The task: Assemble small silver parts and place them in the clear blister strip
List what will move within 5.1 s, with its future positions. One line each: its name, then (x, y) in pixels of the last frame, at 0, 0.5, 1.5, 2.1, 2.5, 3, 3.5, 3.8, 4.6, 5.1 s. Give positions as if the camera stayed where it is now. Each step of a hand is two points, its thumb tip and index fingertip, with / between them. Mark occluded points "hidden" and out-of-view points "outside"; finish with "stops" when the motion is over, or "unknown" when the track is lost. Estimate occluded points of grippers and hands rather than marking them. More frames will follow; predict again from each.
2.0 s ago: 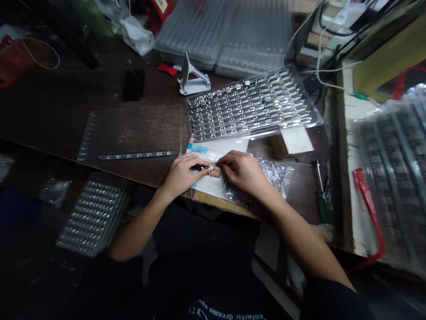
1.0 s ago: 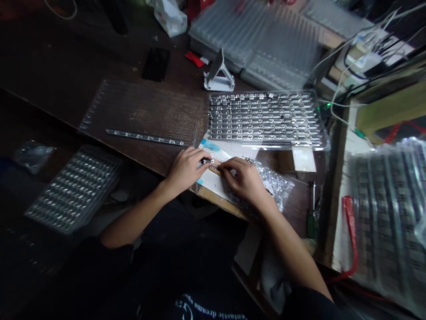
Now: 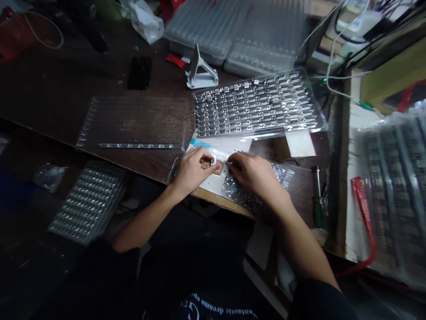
green-handled screwdriver: (319, 202) (319, 202) (319, 202) (323, 199) (273, 197) (244, 196) (249, 195) (247, 192) (240, 195) (240, 190)
small silver metal part: (212, 161) (217, 157) (200, 154) (207, 152) (206, 159) (207, 162) (210, 162) (209, 160) (206, 161) (201, 154)
left hand: (218, 165)/(214, 161) (213, 159)/(214, 156) (200, 153)/(198, 147) (208, 155)/(211, 150) (204, 160)/(213, 159) (206, 162)/(215, 159) (209, 164)/(216, 160) (209, 164)/(215, 159) (207, 162)/(212, 160) (203, 157)/(207, 152)
right hand: (232, 165)/(229, 163) (233, 166)/(229, 165) (212, 170)/(203, 167) (314, 209)/(324, 204) (279, 206)/(273, 193) (249, 200)/(239, 190) (251, 197)/(242, 190) (250, 197)/(242, 189) (244, 202)/(235, 186) (247, 199)/(236, 195)

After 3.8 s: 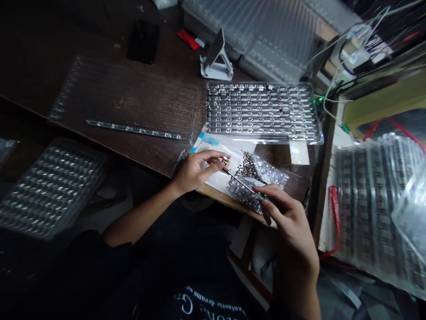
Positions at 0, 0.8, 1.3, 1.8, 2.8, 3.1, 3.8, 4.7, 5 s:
green-handled screwdriver: (256, 193) (251, 196) (251, 191) (252, 191) (298, 196) stops
small silver metal part: (224, 159) (221, 159) (216, 152) (219, 153) (236, 168) (225, 155) (230, 163) (204, 152) (187, 132)
left hand: (226, 163)/(230, 159) (223, 161)/(226, 159) (221, 155)/(220, 150) (225, 159)/(219, 148) (243, 177)/(237, 165) (229, 157)/(226, 154) (231, 165)/(230, 160) (208, 157)/(205, 146) (188, 135)/(188, 131)
right hand: (261, 199)/(252, 190) (254, 203)/(249, 188) (258, 201)/(250, 197) (256, 201)/(251, 200) (238, 188)/(237, 184) (251, 175)/(252, 177) (261, 155)/(252, 152) (224, 168)/(215, 165) (224, 168)/(214, 162)

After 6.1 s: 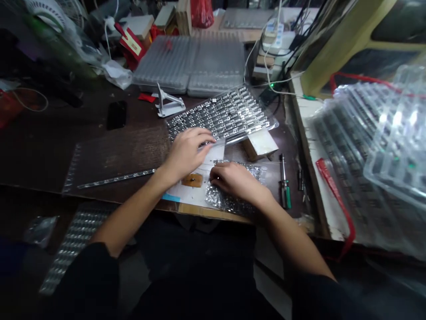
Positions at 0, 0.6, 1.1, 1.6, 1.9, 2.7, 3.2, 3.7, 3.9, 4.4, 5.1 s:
small silver metal part: hidden hidden (187, 173) (191, 179) (190, 178) (184, 176) (197, 176) (198, 175) (190, 176) (154, 165) (151, 169)
left hand: (210, 144)/(215, 141) (252, 126)/(253, 127) (187, 173)/(187, 170) (190, 180)/(190, 178) (185, 177)/(187, 175) (183, 176)/(184, 173) (198, 177)/(197, 176) (196, 177)/(197, 176) (188, 178)/(188, 174) (152, 167)/(153, 164) (147, 170)/(151, 167)
right hand: (215, 179)/(214, 180) (210, 176)/(202, 179) (210, 173)/(202, 174) (206, 174)/(202, 175) (202, 176)/(197, 178) (193, 182)/(188, 181) (210, 174)/(212, 175) (210, 167)/(207, 168) (201, 174)/(197, 175) (193, 183)/(186, 182) (209, 175)/(209, 174)

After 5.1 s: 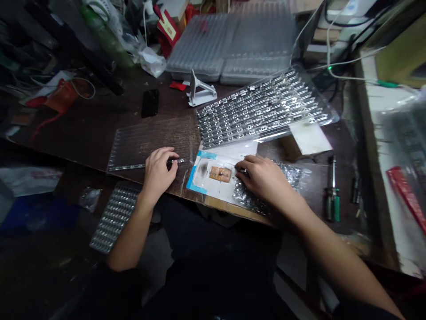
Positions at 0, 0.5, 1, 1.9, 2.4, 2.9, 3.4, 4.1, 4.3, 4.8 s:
small silver metal part: hidden hidden (213, 170) (213, 171) (218, 167) (228, 171) (223, 168) (180, 158) (183, 156) (186, 161)
left hand: (176, 160)/(180, 157) (207, 145)/(207, 145) (215, 170)/(216, 167) (211, 170)/(209, 169) (216, 170)/(216, 168) (224, 174)/(224, 173) (220, 171)/(221, 170) (176, 160)/(179, 157) (180, 158)/(181, 155) (181, 160)/(183, 160)
right hand: (238, 172)/(239, 171) (242, 171)/(235, 168) (239, 171)/(231, 172) (224, 175)/(219, 179) (235, 176)/(235, 172) (241, 173)/(238, 173) (247, 173)/(239, 174) (219, 179)/(212, 179) (221, 179)/(212, 178) (226, 177)/(216, 174)

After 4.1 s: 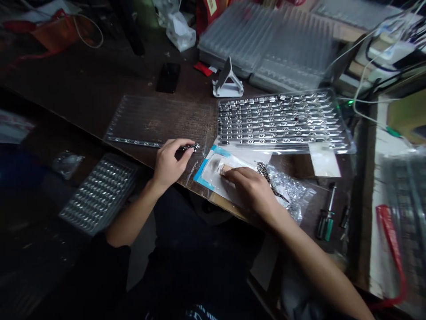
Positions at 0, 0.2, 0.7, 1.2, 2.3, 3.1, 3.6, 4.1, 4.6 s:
small silver metal part: hidden hidden hidden hidden (229, 164) (232, 173) (224, 164) (231, 165) (240, 172)
left hand: (192, 148)/(195, 144) (195, 146)/(196, 143) (194, 148)/(196, 149) (233, 143)/(238, 141) (233, 165)/(234, 163) (231, 175)/(231, 172) (223, 164)/(226, 161) (231, 167)/(230, 164) (240, 174)/(237, 173)
right hand: (232, 178)/(223, 176) (234, 179)/(224, 175) (239, 178)/(228, 172) (255, 182)/(248, 182) (259, 172)/(246, 171) (246, 176)/(237, 178) (238, 177)/(232, 181) (247, 177)/(247, 170) (255, 176)/(250, 177)

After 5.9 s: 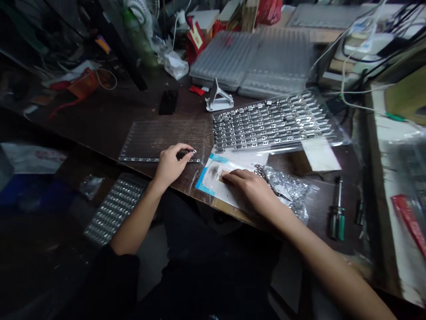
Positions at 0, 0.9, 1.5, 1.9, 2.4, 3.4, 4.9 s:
small silver metal part: hidden (220, 149) (231, 177) (231, 177) (230, 179) (236, 179) (201, 153)
left hand: (192, 152)/(193, 150) (221, 150)/(221, 149) (231, 178)/(229, 177) (230, 180)/(229, 177) (228, 179)/(228, 178) (237, 179)/(236, 177) (199, 152)/(200, 152)
right hand: (232, 183)/(222, 179) (250, 180)/(247, 181) (252, 175)/(243, 176) (244, 179)/(235, 181) (239, 179)/(233, 182) (245, 186)/(244, 187) (245, 175)/(239, 171)

